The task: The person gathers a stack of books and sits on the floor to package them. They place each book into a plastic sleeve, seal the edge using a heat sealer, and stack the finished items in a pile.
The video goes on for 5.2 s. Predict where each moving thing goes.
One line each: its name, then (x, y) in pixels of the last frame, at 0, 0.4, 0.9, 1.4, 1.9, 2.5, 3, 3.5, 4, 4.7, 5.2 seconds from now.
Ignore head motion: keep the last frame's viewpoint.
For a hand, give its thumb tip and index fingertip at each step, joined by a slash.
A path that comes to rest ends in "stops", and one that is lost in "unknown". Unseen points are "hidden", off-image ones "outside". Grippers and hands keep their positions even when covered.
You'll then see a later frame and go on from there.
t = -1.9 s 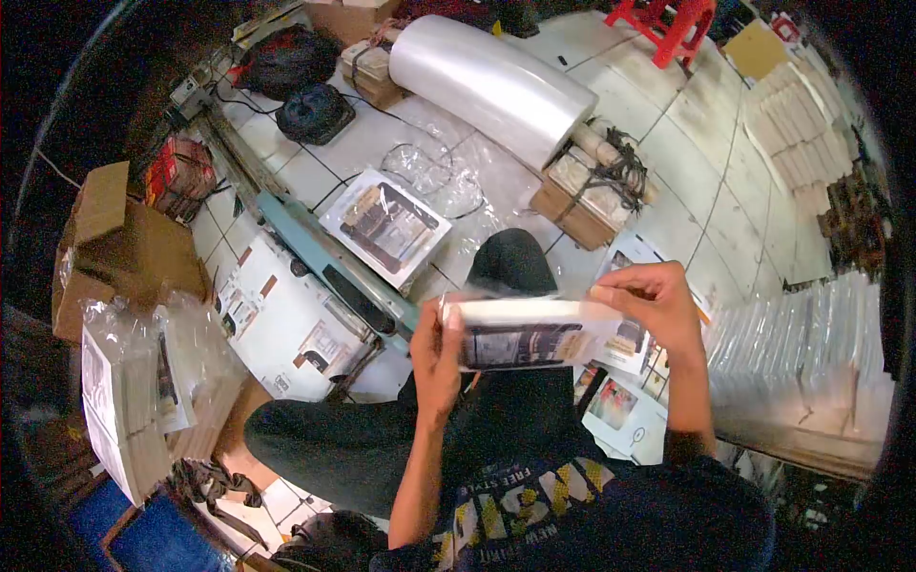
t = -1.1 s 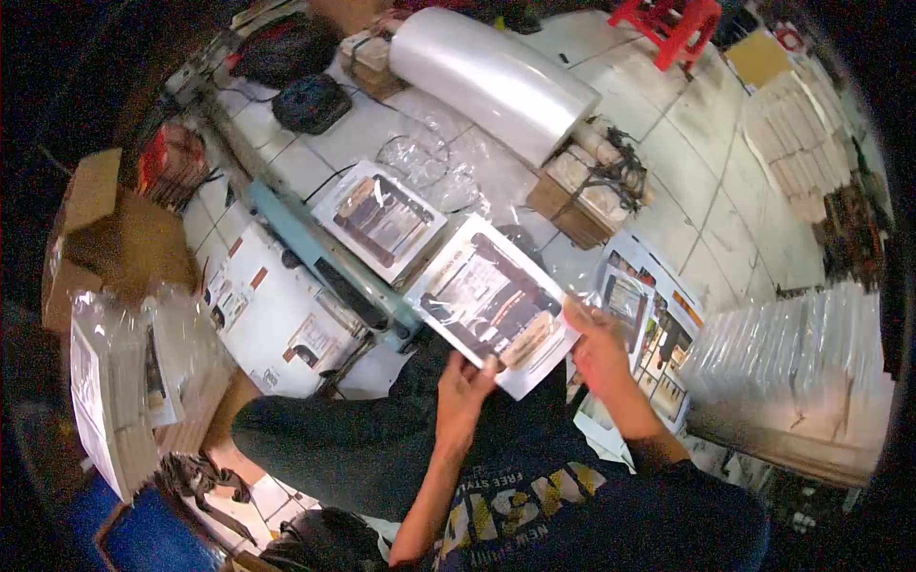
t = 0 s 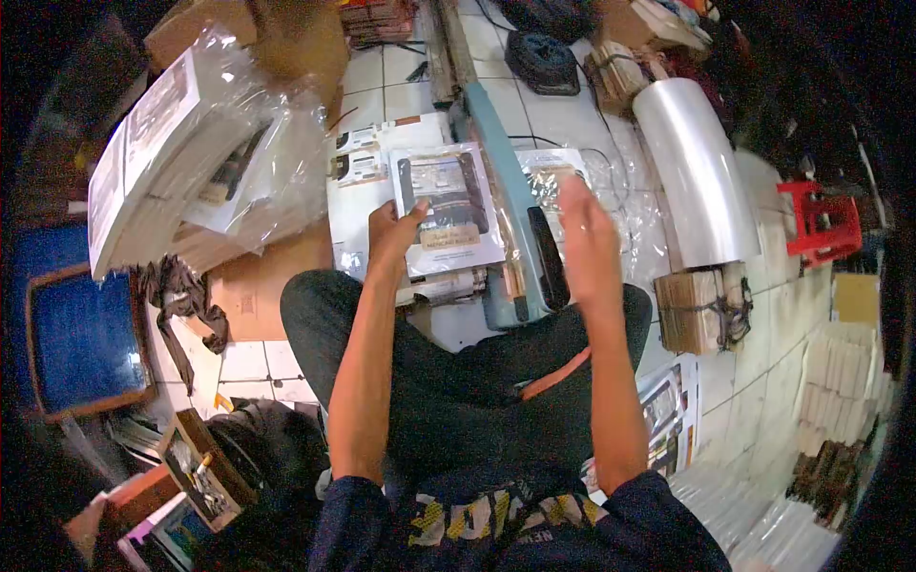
white book in plastic sleeve: (445, 207) (446, 208) (411, 190) (658, 333) (653, 422) stops
white book in plastic sleeve: (106, 193) (106, 193) (106, 193) (106, 193) (106, 193) (106, 193) (106, 193) (107, 208) (240, 397) (321, 376) (329, 403)
white book in plastic sleeve: (157, 103) (157, 103) (157, 103) (157, 103) (157, 103) (157, 103) (157, 103) (169, 108) (269, 197) (430, 351) (483, 366)
left hand: (426, 200)/(422, 204) (429, 200)/(419, 205) (397, 192)/(385, 192) (641, 384)/(691, 340) (446, 176)/(443, 160) (431, 204)/(416, 193) (348, 160)/(316, 146) (159, 176)/(149, 135) (236, 402)/(208, 384) (273, 373)/(288, 362) (282, 384)/(293, 366)
right hand: (555, 190)/(562, 182) (519, 241)/(557, 213) (532, 235)/(553, 203) (673, 384)/(715, 319) (662, 435)/(663, 430) (531, 222)/(543, 184) (596, 152)/(607, 144) (557, 260)/(570, 220) (474, 307)/(398, 327) (450, 346)/(441, 312) (508, 365)/(503, 345)

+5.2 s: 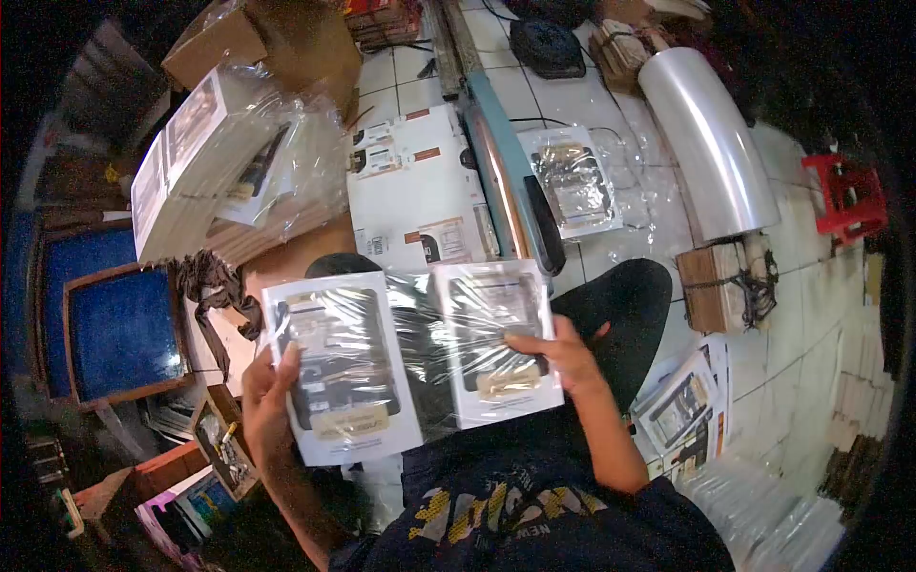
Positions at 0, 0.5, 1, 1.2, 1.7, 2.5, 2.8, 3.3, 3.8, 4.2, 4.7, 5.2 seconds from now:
white book in plastic sleeve: (341, 369) (456, 201) (463, 197) (463, 198) (459, 201) (600, 206) (718, 397) (694, 381) stops
white book in plastic sleeve: (495, 340) (584, 184) (573, 177) (570, 177) (570, 177) (570, 177) (570, 177) (570, 177) (599, 196) (635, 308) (615, 317) (639, 337)
left hand: (292, 344)/(306, 332) (418, 175)/(423, 195) (427, 176)/(429, 197) (428, 178)/(428, 202) (431, 173)/(429, 190) (522, 186)/(504, 146) (408, 155)/(399, 139) (427, 228)/(406, 214) (576, 320)/(572, 311) (591, 300)/(613, 303) (584, 330)/(591, 313) (596, 332)/(605, 328)
right hand: (515, 335)/(512, 317) (594, 178)/(596, 174) (572, 164)/(588, 155) (517, 193)/(555, 159) (522, 221)/(554, 190) (722, 280)/(713, 250) (738, 417)/(735, 408) (716, 317)/(727, 314) (640, 220)/(644, 235) (701, 339)/(704, 331) (699, 375)/(711, 335) (702, 364)/(695, 354)

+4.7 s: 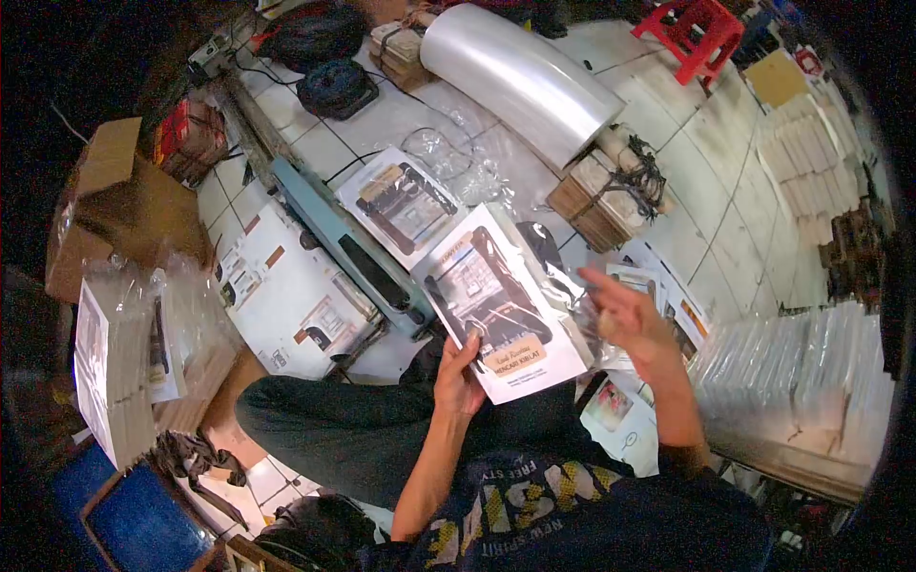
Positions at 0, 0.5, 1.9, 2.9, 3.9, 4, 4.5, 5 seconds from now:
white book in plastic sleeve: (497, 303) (522, 311) (378, 325) (307, 271) (223, 279) (215, 291) (229, 276) (326, 248)
teal heat sealer: (348, 247) (348, 247) (348, 247) (310, 249) (334, 244) stops
left hand: (472, 334)/(475, 312) (487, 328)/(498, 316) (353, 329)/(356, 322) (290, 278)/(294, 277) (211, 307)/(211, 295) (201, 320)/(200, 305) (215, 310)/(216, 298) (282, 302)/(243, 277)
right hand: (595, 316)/(593, 266) (599, 298)/(591, 291) (432, 278)/(431, 277) (341, 260)/(361, 216) (345, 225)/(352, 206) (363, 228)/(360, 206) (389, 223)/(380, 214) (535, 189)/(564, 111)

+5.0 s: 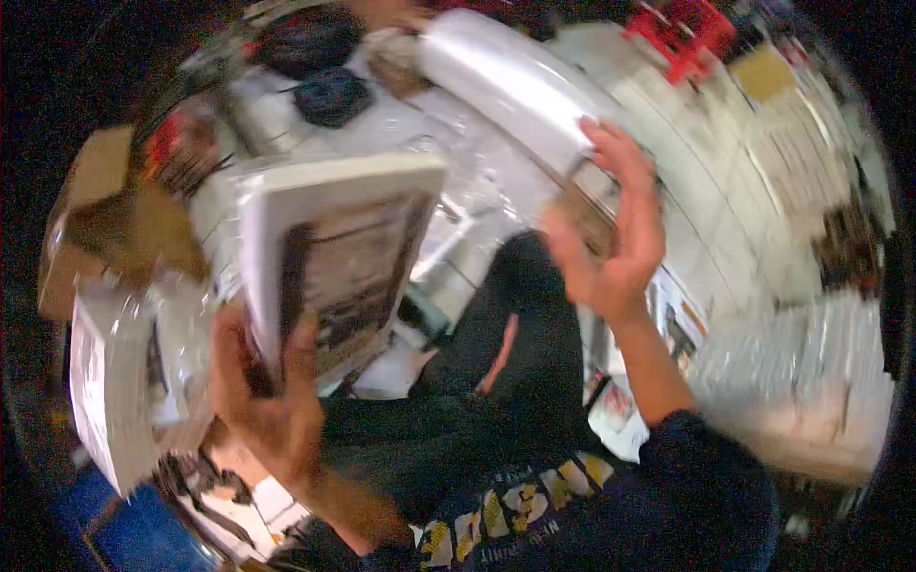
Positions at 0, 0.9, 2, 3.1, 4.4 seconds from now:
white book in plastic sleeve: (341, 265) (635, 325) (648, 320) stops
white book in plastic sleeve: (92, 422) (92, 422) (95, 451) (295, 485) (297, 302)
white book in plastic sleeve: (89, 343) (89, 343) (92, 349) (368, 409) (408, 206)
left hand: (298, 324)/(254, 297) (639, 323)/(612, 297) (135, 406)/(87, 386) (269, 488)/(241, 487) (276, 293)/(282, 298)
right hand: (558, 202)/(592, 125) (664, 332)/(668, 317) (475, 351)/(488, 296) (365, 412)/(351, 392) (420, 191)/(417, 185)

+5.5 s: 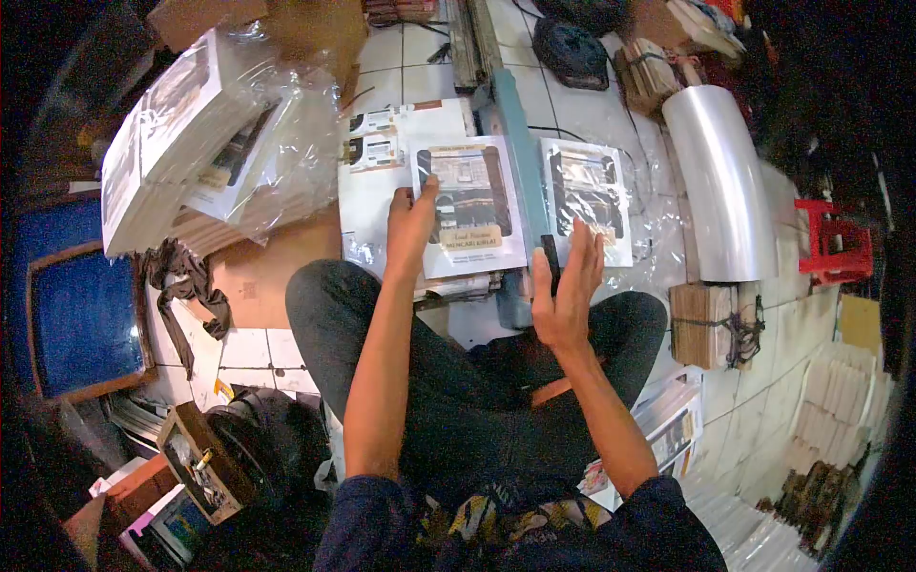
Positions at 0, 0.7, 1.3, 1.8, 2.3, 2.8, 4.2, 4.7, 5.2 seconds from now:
white book in plastic sleeve: (467, 204) (466, 201) (683, 449) (681, 439) stops
white book in plastic sleeve: (587, 200) (587, 200) (587, 200) (587, 200) (614, 223) (650, 378) (598, 387) (478, 237) (466, 201)
left hand: (434, 178)/(428, 191) (400, 227)/(386, 180) (619, 430)/(624, 409) (605, 410)/(605, 394) (583, 403)/(581, 388) (597, 358)/(610, 350) (582, 371)/(579, 360) (456, 214)/(454, 208) (446, 180)/(439, 178)
right hand: (540, 255)/(581, 222) (653, 282)/(650, 226) (699, 462)/(692, 454) (684, 323)/(687, 317) (655, 247)/(649, 256) (701, 431)/(705, 416) (648, 416)/(639, 406) (567, 248)/(560, 241) (550, 216)/(543, 210)

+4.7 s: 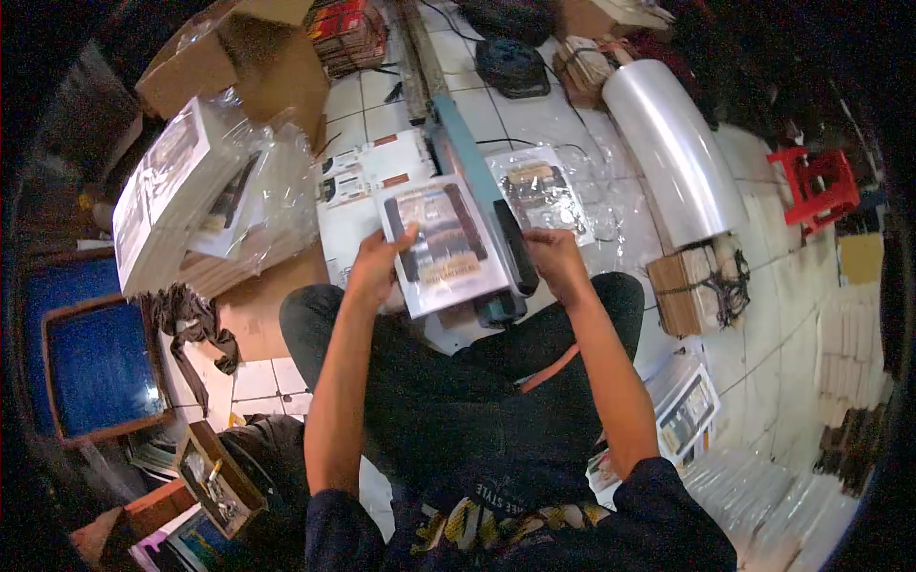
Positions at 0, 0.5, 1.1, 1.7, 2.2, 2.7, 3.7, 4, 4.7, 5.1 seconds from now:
white book in plastic sleeve: (441, 245) (425, 217) (426, 215) (399, 204) (334, 166) (388, 151) (702, 422) (685, 430) (697, 448) (697, 448)
pair of books in plastic sleeve: (152, 186) (152, 186) (152, 186) (152, 186) (152, 186) (152, 186) (152, 186) (152, 186) (154, 189) (174, 323)
left hand: (415, 226)/(416, 224) (405, 200)/(402, 201) (407, 202)/(403, 204) (378, 181)/(370, 184) (295, 178)/(307, 162) (326, 173)/(318, 148) (449, 186)/(449, 147) (184, 149)/(163, 103) (160, 231)/(145, 207) (172, 384)/(147, 391)
right hand: (520, 238)/(514, 234) (505, 215)/(499, 212) (500, 225)/(528, 203) (503, 220)/(526, 198) (519, 219)/(494, 233) (645, 198)/(672, 189) (709, 448)/(703, 441) (691, 445)/(698, 442) (526, 375)/(537, 354) (416, 362)/(395, 347)

